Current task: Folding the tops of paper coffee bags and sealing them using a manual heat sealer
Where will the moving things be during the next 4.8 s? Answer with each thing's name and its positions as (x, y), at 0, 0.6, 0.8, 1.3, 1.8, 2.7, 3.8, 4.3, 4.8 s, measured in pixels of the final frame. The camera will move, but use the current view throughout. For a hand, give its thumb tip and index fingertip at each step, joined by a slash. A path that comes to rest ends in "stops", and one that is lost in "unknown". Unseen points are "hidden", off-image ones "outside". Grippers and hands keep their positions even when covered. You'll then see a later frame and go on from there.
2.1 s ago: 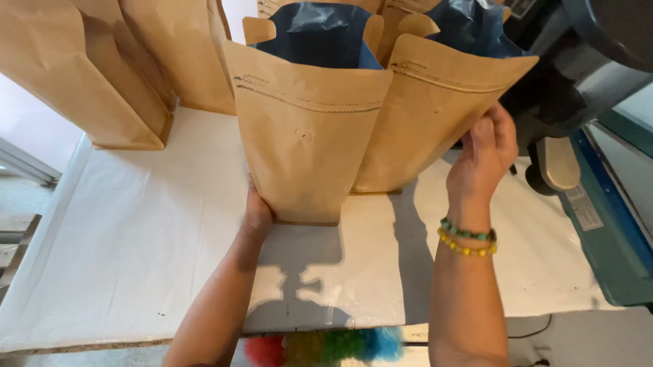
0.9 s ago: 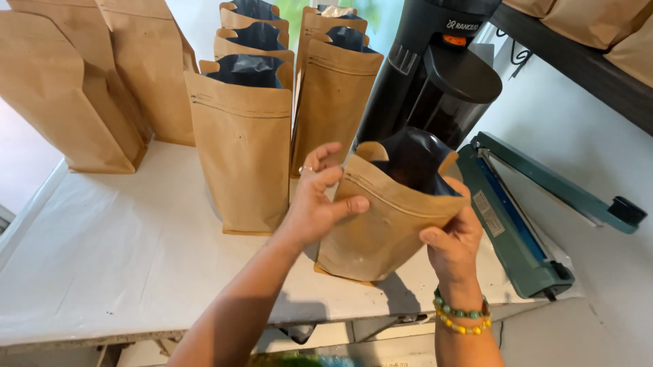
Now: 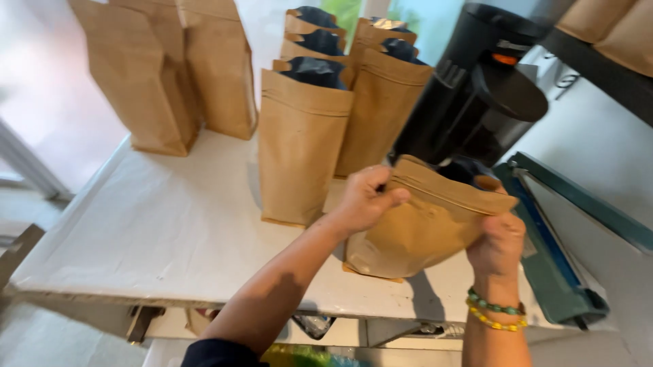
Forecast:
brown paper coffee bag: (424, 220) (425, 217) (425, 216) (421, 217) (416, 217) (418, 207) (411, 216) (406, 221) (403, 219)
left hand: (409, 193)/(383, 196) (398, 203)/(370, 207) (396, 201)/(373, 206) (402, 211)/(386, 212) (393, 206)/(382, 211) (405, 233)/(389, 190) (397, 200)/(382, 204) (391, 202)/(368, 206) (386, 201)/(372, 160)
right hand: (483, 215)/(474, 206) (482, 217)/(473, 199) (486, 231)/(479, 199) (447, 223)/(455, 241) (442, 213)/(448, 216) (417, 233)/(433, 191) (445, 226)/(449, 247) (426, 208)/(443, 202) (409, 210)/(476, 163)

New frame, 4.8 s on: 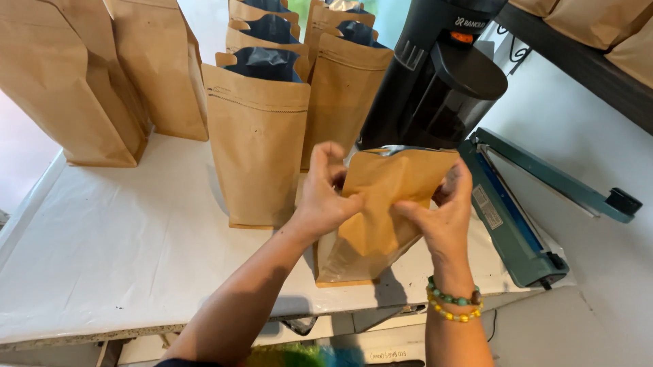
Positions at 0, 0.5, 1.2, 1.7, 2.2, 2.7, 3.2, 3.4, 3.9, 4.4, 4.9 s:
brown paper coffee bag: (380, 214) (378, 217) (391, 222) (398, 234) (399, 236) (388, 247) (414, 240) (452, 243) (476, 257) (457, 239) (446, 230)
left hand: (361, 198)/(342, 156) (374, 187)/(367, 197) (405, 257)/(395, 201) (405, 209)/(404, 189) (409, 192)/(414, 186) (363, 212)/(366, 214) (404, 198)/(405, 205) (453, 194)/(455, 206) (544, 221)/(536, 231) (494, 204)/(485, 210) (491, 198)/(483, 206)
right hand: (385, 205)/(447, 150) (395, 180)/(413, 168) (402, 250)/(422, 192) (426, 217)/(438, 202) (451, 203)/(457, 201) (415, 240)/(425, 230) (439, 240)/(453, 227) (481, 253)/(498, 240) (525, 280)/(520, 272) (517, 239)/(504, 243) (500, 241)/(488, 241)

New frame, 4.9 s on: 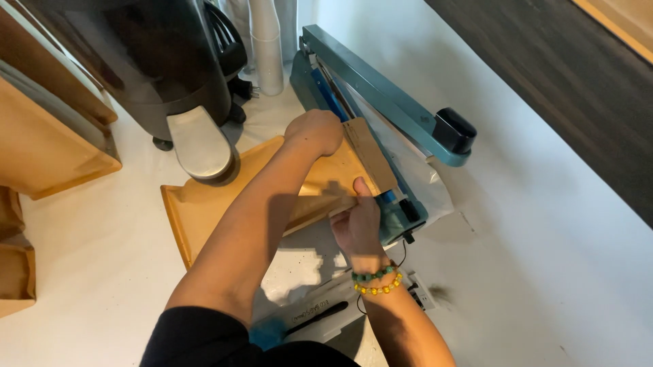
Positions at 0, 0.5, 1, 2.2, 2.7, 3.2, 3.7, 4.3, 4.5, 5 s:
teal manual heat sealer with lever arm: (367, 124) (367, 124) (367, 124) (365, 136) (364, 132) (359, 132) (356, 131) (353, 130) stops
left hand: (326, 134)/(325, 144) (331, 133)/(330, 141) (326, 134)/(331, 145) (333, 134)/(333, 135) (335, 137)/(334, 139) stops
right hand: (357, 181)/(346, 184) (357, 183)/(351, 189) (439, 266)/(430, 206) (397, 148)/(419, 174) (400, 150)/(426, 172) (390, 159)/(409, 144) (384, 156)/(415, 133) stops

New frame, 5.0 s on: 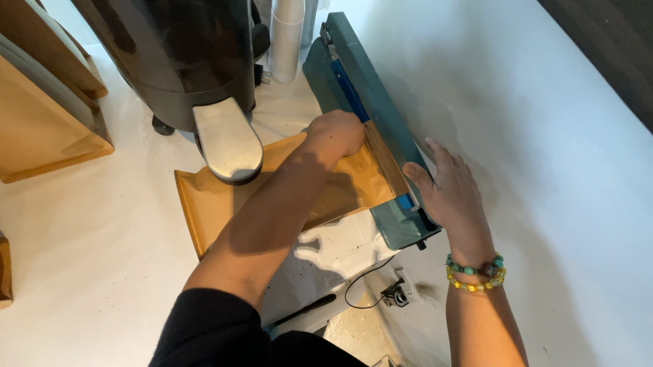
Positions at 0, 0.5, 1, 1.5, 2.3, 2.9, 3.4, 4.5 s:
brown paper coffee bag: (294, 183) (297, 183) (294, 186) (293, 182) (301, 222) (292, 246) (280, 334) (275, 348)
teal manual heat sealer with lever arm: (375, 131) (375, 132) (378, 135) (377, 137) (394, 125) stops
left hand: (348, 135)/(348, 137) (349, 139)/(349, 137) (347, 137)/(345, 137) (345, 134)/(342, 135) (352, 159)/(361, 158) (229, 213)/(205, 212) (300, 336)/(327, 240) (303, 255)/(311, 250)
right hand: (407, 157)/(431, 140) (402, 159)/(432, 139) (398, 161)/(431, 141) (407, 151)/(427, 139) (410, 257)/(398, 215) (358, 112)/(357, 119) outside/(366, 189) (320, 236)/(334, 226)

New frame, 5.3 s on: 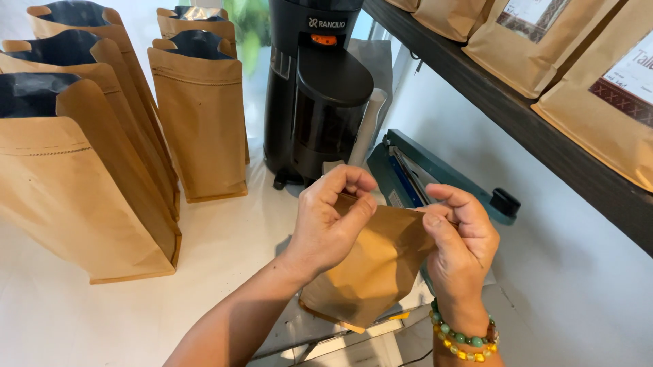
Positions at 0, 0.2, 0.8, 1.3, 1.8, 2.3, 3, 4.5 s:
brown paper coffee bag: (369, 260) (370, 256) (381, 254) (367, 248) (360, 244) (361, 239) stops
teal manual heat sealer with lever arm: (423, 188) (423, 188) (423, 188) (423, 188) (423, 188) (423, 188) (439, 193) (425, 203)
left hand: (371, 198)/(372, 192) (363, 203)/(356, 173) (392, 198)/(386, 208) (403, 206)/(401, 212) (398, 201)/(396, 204) (396, 200)/(395, 204) (400, 201)/(395, 206) (402, 203)/(398, 206)
right hand: (432, 216)/(432, 191) (425, 222)/(436, 189) (432, 263)/(416, 261) (418, 246)/(419, 246) (414, 240)/(410, 245) (419, 227)/(412, 229) (497, 192)/(500, 185) (450, 221)/(468, 239)

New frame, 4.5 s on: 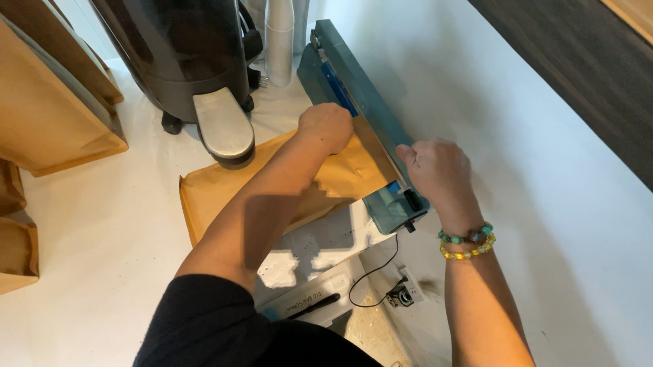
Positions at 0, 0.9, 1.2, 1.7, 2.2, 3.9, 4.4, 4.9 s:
brown paper coffee bag: (292, 181) (291, 181) (292, 182) (291, 182) (297, 182) (293, 202) (265, 263) (183, 238)
teal manual heat sealer with lever arm: (367, 126) (359, 122) (359, 124) (359, 126) (355, 129) (366, 123) (304, 161) (304, 161)
left hand: (341, 128)/(338, 132) (336, 133)/(336, 135) (337, 134)/(336, 137) (335, 137)/(335, 139) (339, 136)/(340, 136) (331, 143)/(335, 144) (265, 188)/(280, 190) (127, 164)/(149, 162)
right hand: (396, 148)/(419, 165) (392, 142)/(415, 125) (393, 143)/(416, 126) (390, 144)/(413, 126) (392, 142)/(415, 126) (429, 169)/(483, 128) unknown

